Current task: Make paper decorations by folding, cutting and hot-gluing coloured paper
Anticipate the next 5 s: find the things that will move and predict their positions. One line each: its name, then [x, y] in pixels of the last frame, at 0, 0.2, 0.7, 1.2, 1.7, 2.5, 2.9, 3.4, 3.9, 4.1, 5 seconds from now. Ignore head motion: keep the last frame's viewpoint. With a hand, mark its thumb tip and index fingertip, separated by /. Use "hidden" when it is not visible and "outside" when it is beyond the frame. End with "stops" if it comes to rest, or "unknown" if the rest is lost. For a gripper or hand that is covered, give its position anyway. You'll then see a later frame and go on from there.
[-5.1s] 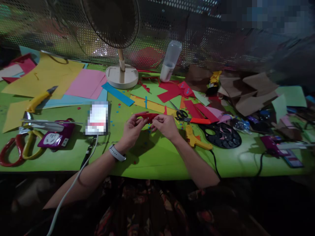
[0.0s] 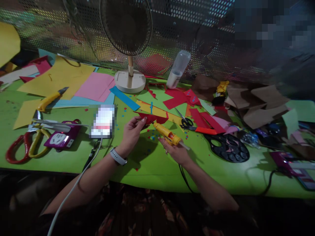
red paper sunglasses cutout: [152, 119] [148, 114] [145, 109] [145, 111] [146, 112] [147, 114] [142, 109] [143, 109] [149, 115] [149, 115] [144, 111]
yellow hot glue gun: hidden [168, 140] [181, 152] [178, 153] [174, 155] stops
left hand: [146, 119]/[144, 119] [141, 115]/[138, 116] [134, 111]/[131, 112] [135, 111]/[132, 113] [137, 112]/[134, 114] [140, 115]/[137, 116] [133, 110]/[130, 112] [133, 111]/[131, 113] [141, 116]/[139, 117] [140, 115]/[139, 116] [135, 112]/[133, 113]

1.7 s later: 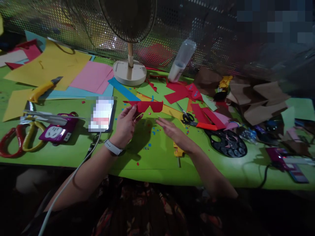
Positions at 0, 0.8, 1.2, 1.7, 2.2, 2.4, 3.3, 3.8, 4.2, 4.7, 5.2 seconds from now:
red paper sunglasses cutout: [147, 106] [148, 108] [143, 102] [144, 103] [150, 109] [150, 109] [145, 105] [146, 105] [151, 113] stops
left hand: [138, 106]/[135, 108] [141, 108]/[138, 110] [133, 104]/[130, 106] [133, 105]/[131, 106] [142, 110]/[139, 111] [141, 109]/[139, 110] [136, 106]/[133, 107] [139, 107]/[136, 109] [149, 114]/[146, 115] stops
right hand: [162, 128]/[155, 121] [161, 124]/[159, 114] [148, 124]/[152, 113] [149, 124]/[152, 113] [173, 115]/[161, 112] [169, 116]/[162, 110] [149, 138]/[152, 126] [174, 116]/[161, 114] [167, 116]/[157, 111] [161, 120]/[154, 111] [159, 121]/[153, 112]

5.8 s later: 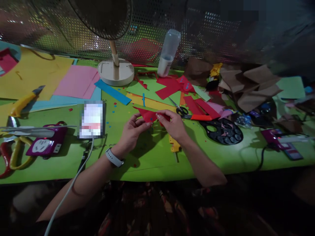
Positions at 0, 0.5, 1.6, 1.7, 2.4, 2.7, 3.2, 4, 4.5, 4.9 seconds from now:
red paper sunglasses cutout: [149, 116] [149, 116] [148, 117] [147, 117] [143, 119] [147, 120] [145, 114] [136, 104] [138, 106] [140, 108]
left hand: [150, 123]/[145, 114] [151, 124]/[145, 114] [151, 124]/[146, 114] [151, 123]/[146, 114] [149, 123]/[145, 114] [144, 117]/[144, 113] [131, 109]/[131, 112] [120, 104]/[120, 107] [122, 105]/[123, 109] [125, 106]/[125, 109]
right hand: [157, 115]/[154, 114] [156, 116]/[154, 115] [156, 116]/[153, 116] [155, 117]/[153, 116] [153, 120]/[151, 118] [154, 119]/[153, 118] [173, 112]/[171, 109] [145, 144]/[148, 126] [146, 137]/[147, 123] [161, 114]/[150, 112]

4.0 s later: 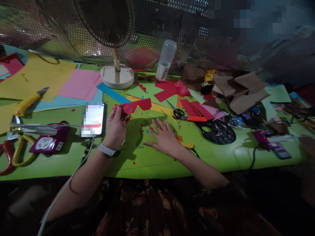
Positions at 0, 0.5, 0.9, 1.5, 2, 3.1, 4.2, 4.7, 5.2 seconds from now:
red paper sunglasses cutout: [136, 105] [138, 107] [140, 109] [146, 113] [143, 116] [141, 117] [144, 117] [145, 117] [143, 119]
left hand: [121, 104]/[121, 108] [123, 105]/[123, 109] [126, 106]/[126, 109] [133, 110]/[133, 112] [138, 113]/[138, 115] [145, 120]/[145, 116] [146, 120]/[146, 118] [146, 120]/[146, 117] [146, 118]/[144, 117]
right hand: [144, 143]/[147, 126] [145, 135]/[146, 123] [159, 114]/[149, 112] [163, 106]/[150, 106] [149, 118]/[143, 109] [149, 119]/[146, 116] [148, 121]/[145, 118] stops

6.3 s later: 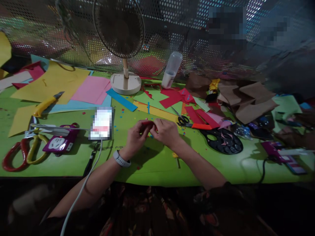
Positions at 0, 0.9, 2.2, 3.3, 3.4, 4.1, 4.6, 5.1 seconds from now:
red paper sunglasses cutout: [149, 125] [151, 120] [147, 122] [150, 115] [157, 120] [185, 93] stops
yellow hot glue gun: [176, 155] [179, 147] [168, 126] [168, 148] stops
light green paper sheet: hidden hidden hidden hidden hidden hidden [157, 98] [157, 85]
left hand: [152, 127]/[152, 123] [143, 117]/[141, 116] [146, 120]/[145, 117] [142, 115]/[140, 113] [150, 118]/[148, 115] [141, 118]/[138, 110] [156, 139]/[156, 128] [169, 188]/[163, 141]
right hand: [153, 124]/[154, 125] [188, 150]/[183, 139] [161, 134]/[163, 138] [176, 150]/[170, 139] [179, 139]/[176, 126] [175, 100]/[176, 93] [163, 105]/[161, 105] [165, 94]/[169, 98]

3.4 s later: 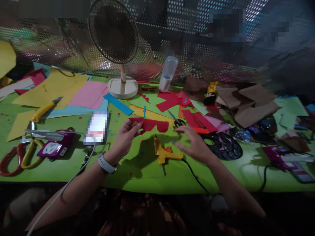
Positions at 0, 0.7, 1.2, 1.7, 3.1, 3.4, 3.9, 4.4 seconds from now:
red paper sunglasses cutout: [153, 125] [182, 96] stops
yellow hot glue gun: [163, 153] [163, 153] [163, 153] [163, 153] [163, 153] [187, 141] [199, 129] [199, 134]
light green paper sheet: hidden hidden [153, 102] [153, 89] [147, 131] [142, 137] [155, 144] [159, 154]
left hand: [142, 123]/[141, 120] [134, 123]/[132, 115] [149, 144]/[150, 133] [162, 196]/[158, 146] [136, 146]/[152, 136] [129, 153]/[137, 144] [125, 165]/[143, 154] [131, 164]/[145, 157]
right hand: [173, 145]/[171, 131] [171, 104]/[172, 97] [159, 109]/[158, 109] [161, 98]/[165, 102] [154, 148]/[149, 147] [175, 161]/[171, 147] [187, 141]/[179, 129] [190, 169]/[177, 162]

